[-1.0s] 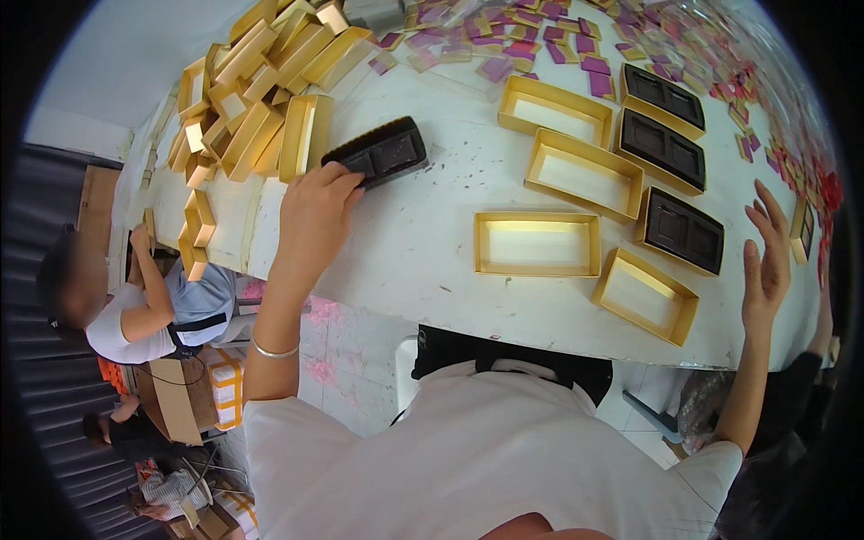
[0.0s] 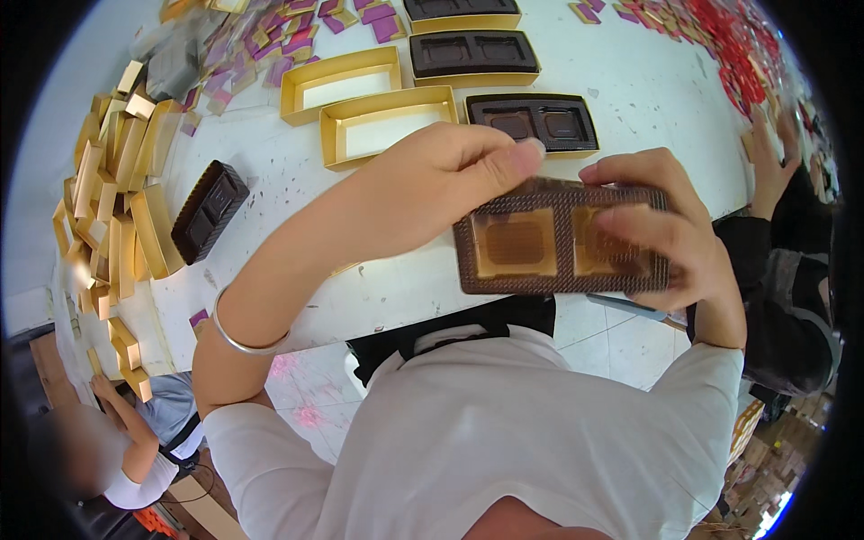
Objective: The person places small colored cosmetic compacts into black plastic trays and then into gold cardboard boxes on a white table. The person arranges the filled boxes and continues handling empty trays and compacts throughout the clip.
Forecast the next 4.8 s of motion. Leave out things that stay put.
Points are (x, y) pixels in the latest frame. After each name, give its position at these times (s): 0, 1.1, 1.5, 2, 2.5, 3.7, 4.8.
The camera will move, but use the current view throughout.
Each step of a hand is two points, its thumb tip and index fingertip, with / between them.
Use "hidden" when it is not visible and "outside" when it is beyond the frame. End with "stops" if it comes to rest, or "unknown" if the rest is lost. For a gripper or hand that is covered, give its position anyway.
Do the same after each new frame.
dark plastic tray: (564, 243) (525, 217) (524, 215) (522, 207) (509, 208) stops
dark plastic tray: (211, 211) (211, 211) (211, 211) (211, 211) (211, 211) (409, 110) (372, 63)
gold cardboard box: (547, 236) (515, 225) (516, 224) (518, 216) (510, 211) stops
gold cardboard box: (342, 84) (342, 84) (342, 84) (342, 84) (342, 84) (342, 84) (365, 84)
left hand: (533, 172)/(520, 172) (461, 247)/(473, 168) (458, 253)/(471, 169) (462, 252)/(469, 173) (413, 235)/(374, 142) (291, 35)/(299, 33) (319, 108)/(326, 49)
right hand: (620, 271)/(608, 227) (588, 273)/(561, 220) (599, 219)/(572, 200) (570, 263)/(557, 196) (630, 219)/(628, 146) (420, 63)/(388, 37) (385, 62)/(340, 48)

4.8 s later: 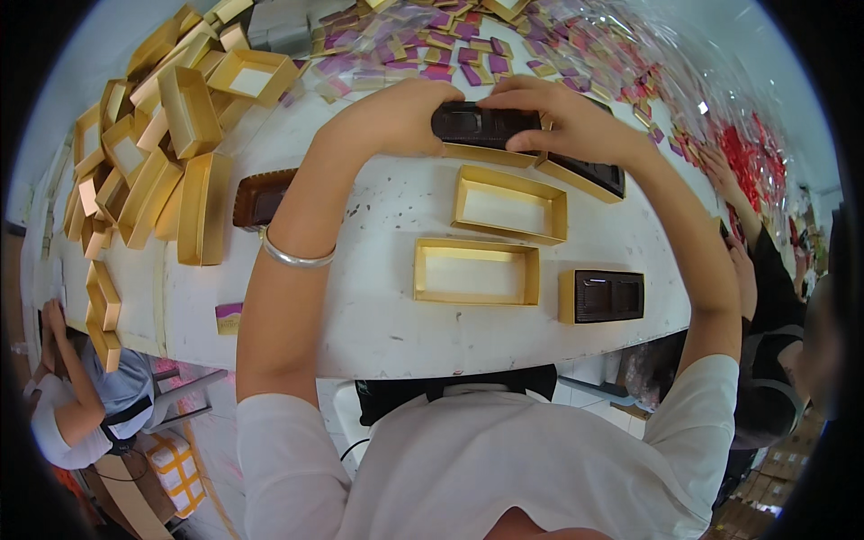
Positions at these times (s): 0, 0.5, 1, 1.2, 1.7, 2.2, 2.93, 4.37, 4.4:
dark plastic tray: (277, 198) (277, 198) (277, 198) (277, 198) (490, 204) (504, 207) (500, 213) (537, 185) (537, 185)
gold cardboard box: (509, 205) (509, 205) (509, 205) (509, 205) (509, 205) (502, 224) (497, 225) (529, 197) (529, 197)
gold cardboard box: (204, 208) (204, 208) (204, 208) (204, 208) (204, 208) (204, 208) (204, 208) (258, 196) (253, 200)
left hand: (436, 148)/(461, 96) (426, 148)/(458, 98) (435, 141)/(450, 72) (326, 223)/(335, 166) (493, 161)/(486, 164) (458, 190)/(460, 176) (470, 188)/(465, 167) (241, 261)/(199, 212) (231, 267)/(187, 223)
right hand: (519, 137)/(488, 106) (540, 147)/(518, 121) (521, 144)/(512, 117) (508, 176)/(489, 150) (556, 220)/(531, 185) (554, 249)/(533, 198) (547, 286)/(544, 212) (507, 225)/(485, 168) (502, 223)/(478, 166)

